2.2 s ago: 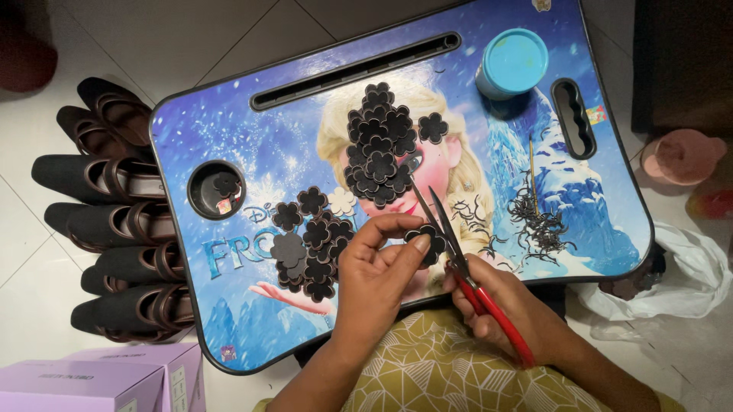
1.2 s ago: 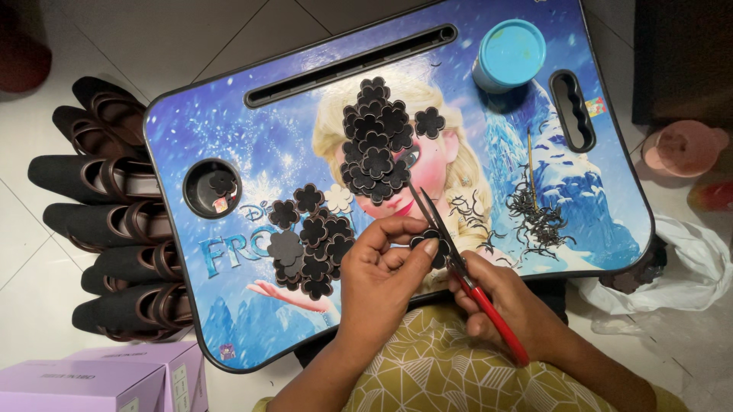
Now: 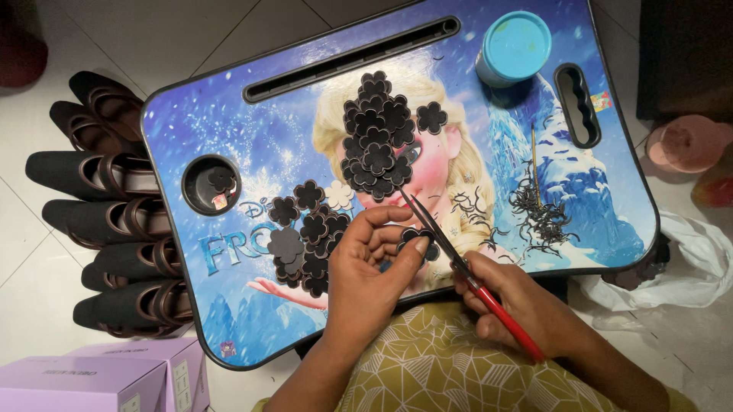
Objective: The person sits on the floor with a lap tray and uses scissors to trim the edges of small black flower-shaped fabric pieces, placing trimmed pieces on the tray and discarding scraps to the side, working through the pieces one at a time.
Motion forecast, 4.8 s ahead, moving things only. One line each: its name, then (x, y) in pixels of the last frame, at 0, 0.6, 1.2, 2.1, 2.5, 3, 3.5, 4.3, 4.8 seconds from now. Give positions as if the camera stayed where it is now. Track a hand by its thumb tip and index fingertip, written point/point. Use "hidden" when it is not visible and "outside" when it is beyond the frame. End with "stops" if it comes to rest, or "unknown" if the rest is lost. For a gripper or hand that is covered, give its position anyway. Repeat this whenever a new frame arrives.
red-handled scissors: (462, 265) (462, 267) (464, 269) (483, 249) (466, 264) (466, 265) (466, 265) (471, 266) (475, 260)
black fabric flower piece: (419, 243) (420, 244) (419, 246) (413, 235) (425, 238) (426, 240) (426, 240) (418, 229) (416, 228)
right hand: (482, 327)/(465, 297) (483, 330)/(473, 297) (487, 332)/(482, 304) (507, 307)/(481, 286) (489, 327)/(467, 293) (482, 329)/(471, 296) (477, 327)/(474, 298) (491, 317)/(466, 297) (491, 308)/(463, 285)

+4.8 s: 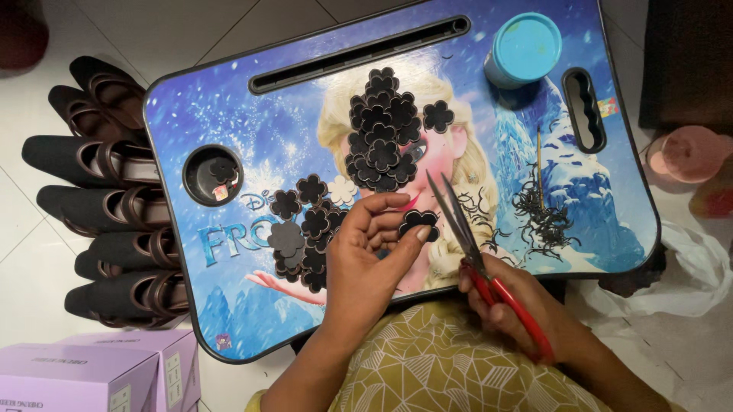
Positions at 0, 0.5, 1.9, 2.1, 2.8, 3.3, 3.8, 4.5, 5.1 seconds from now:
red-handled scissors: (476, 261) (481, 255) (544, 213) (545, 208) (486, 229) (515, 248) (494, 254) (507, 198) (476, 254)
black fabric flower piece: (418, 227) (410, 218) (352, 214) (363, 220) (414, 242) (414, 242) (417, 240) (447, 260) (410, 230)
left hand: (421, 233)/(405, 201) (414, 219)/(414, 195) (319, 221)/(334, 196) (346, 222)/(349, 188) (236, 313)/(225, 302) (409, 251)/(393, 219) (411, 243)/(401, 236) (442, 264)/(440, 245) (415, 235)/(400, 201)
right hand: (491, 309)/(463, 285) (503, 301)/(463, 279) (609, 227)/(508, 250) (610, 220)/(516, 248) (494, 257)/(469, 260) (515, 293)/(496, 256) (512, 288)/(473, 277) (466, 245)/(478, 222) (502, 308)/(464, 277)

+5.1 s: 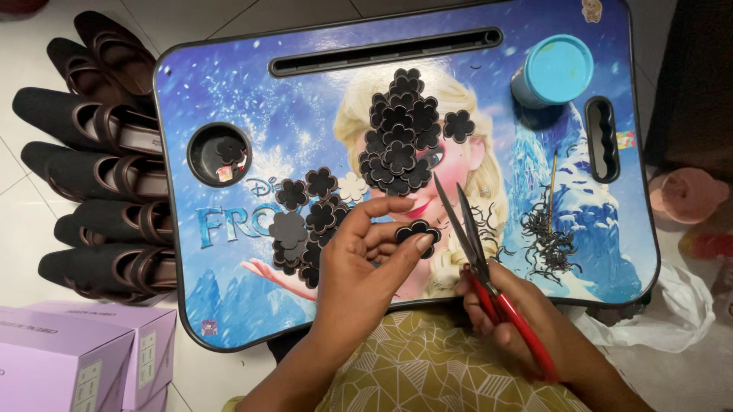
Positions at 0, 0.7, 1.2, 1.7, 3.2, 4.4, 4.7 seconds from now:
red-handled scissors: (479, 270) (477, 287) (474, 286) (476, 288) (478, 282) stops
black fabric flower piece: (418, 238) (439, 254) (437, 256) (437, 256) (437, 245) (447, 256) (445, 254)
left hand: (423, 244)/(411, 207) (445, 261)/(424, 220) (445, 262)/(423, 221) (444, 262)/(423, 221) (432, 246)/(424, 232) (452, 261)/(444, 236) (449, 259)/(444, 236)
right hand: (503, 328)/(462, 291) (500, 350)/(463, 316) (494, 352)/(469, 322) (495, 356)/(472, 321) (495, 339)/(459, 309) (486, 345)/(467, 310) (487, 343)/(471, 313)

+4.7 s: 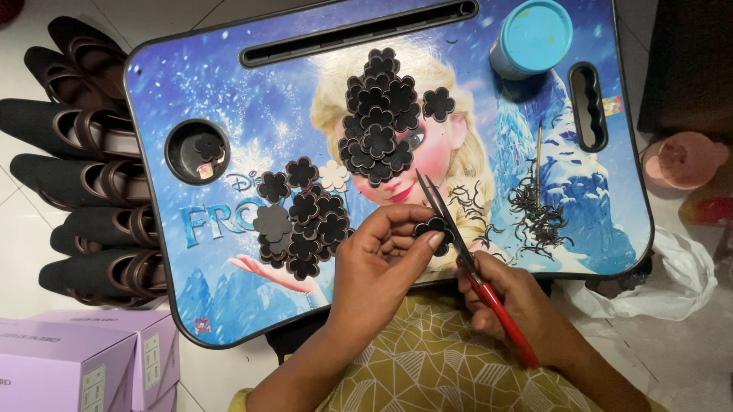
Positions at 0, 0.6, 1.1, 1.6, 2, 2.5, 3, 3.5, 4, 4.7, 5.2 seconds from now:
red-handled scissors: (467, 260) (562, 246) (543, 238) (462, 260) (457, 265) (460, 264) (462, 265) (463, 267) (464, 273) (464, 279) (462, 280)
black fabric flower piece: (432, 235) (341, 132) stops
black fabric flower piece: (304, 208) (304, 208) (301, 209) (389, 221) (413, 232) (419, 239) (423, 242) (419, 243) (411, 243) (403, 242) (400, 241)
left hand: (435, 239)/(429, 216) (301, 134)/(265, 89) (312, 214)/(294, 190) (386, 230)/(381, 204) (414, 235)/(403, 215) (422, 243)/(415, 208) (426, 246)/(417, 214) (423, 247)/(414, 214) (410, 245)/(402, 212) (400, 244)/(390, 219) (396, 238)/(382, 214)
right hand: (477, 320)/(464, 292) (604, 282)/(537, 264) (608, 257)/(511, 227) (483, 320)/(445, 280) (474, 332)/(442, 291) (478, 327)/(446, 292) (483, 332)/(452, 296) (487, 331)/(462, 301) (488, 335)/(472, 306) (490, 343)/(488, 315) (488, 347)/(490, 315)

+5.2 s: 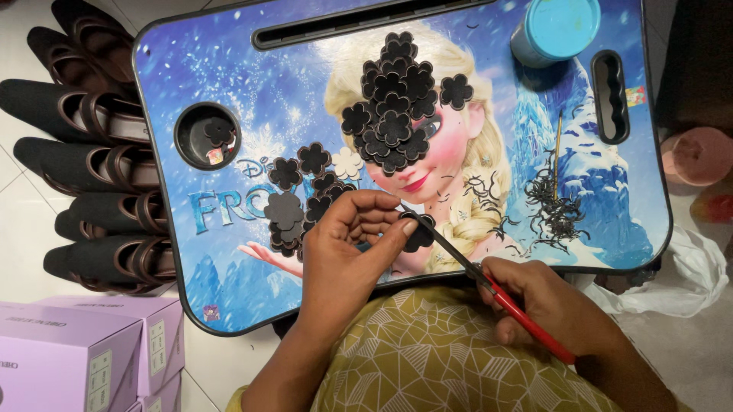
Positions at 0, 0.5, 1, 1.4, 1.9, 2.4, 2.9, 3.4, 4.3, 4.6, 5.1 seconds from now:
red-handled scissors: (474, 271) (474, 268) (475, 263) (474, 260) (473, 257) (479, 261) (478, 262) (479, 265) (488, 252) (473, 260) (474, 262)
black fabric flower piece: (415, 230) (418, 227) (446, 238) (448, 240) (447, 238) (442, 244) (441, 246) (439, 247) (426, 223) (435, 230) (438, 235)
left hand: (410, 227)/(396, 203) (416, 227)/(398, 190) (446, 242)/(426, 195) (449, 241)/(430, 199) (449, 241)/(431, 203) (444, 246)/(433, 211) (442, 247)/(436, 227) (442, 248)/(434, 226) (422, 223)/(420, 201) (429, 227)/(418, 207) (438, 238)/(418, 201)
right hand: (502, 339)/(500, 307) (500, 334)/(495, 303) (508, 318)/(460, 292) (509, 320)/(456, 289) (505, 319)/(460, 287) (501, 325)/(469, 290) (498, 329)/(477, 293) (502, 330)/(482, 297) (511, 312)/(475, 289) (493, 324)/(460, 292) (504, 334)/(471, 297)

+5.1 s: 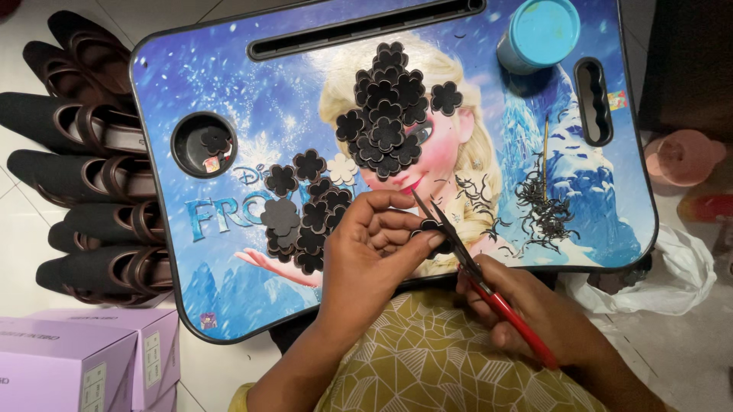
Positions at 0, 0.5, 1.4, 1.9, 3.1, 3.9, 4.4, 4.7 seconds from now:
black fabric flower piece: (433, 237) (432, 238) (449, 239) (452, 243) (446, 247) (430, 246) (424, 246) (421, 245)
left hand: (432, 240)/(412, 204) (432, 237)/(412, 205) (448, 244)/(433, 217) (454, 248)/(442, 221) (448, 250)/(441, 224) (432, 249)/(423, 215) (426, 249)/(416, 219) (422, 247)/(412, 219)
right hand: (499, 332)/(467, 299) (495, 332)/(471, 297) (502, 322)/(454, 285) (505, 326)/(457, 287) (501, 329)/(463, 294) (500, 332)/(480, 307) (505, 339)/(487, 311) (507, 342)/(494, 314)

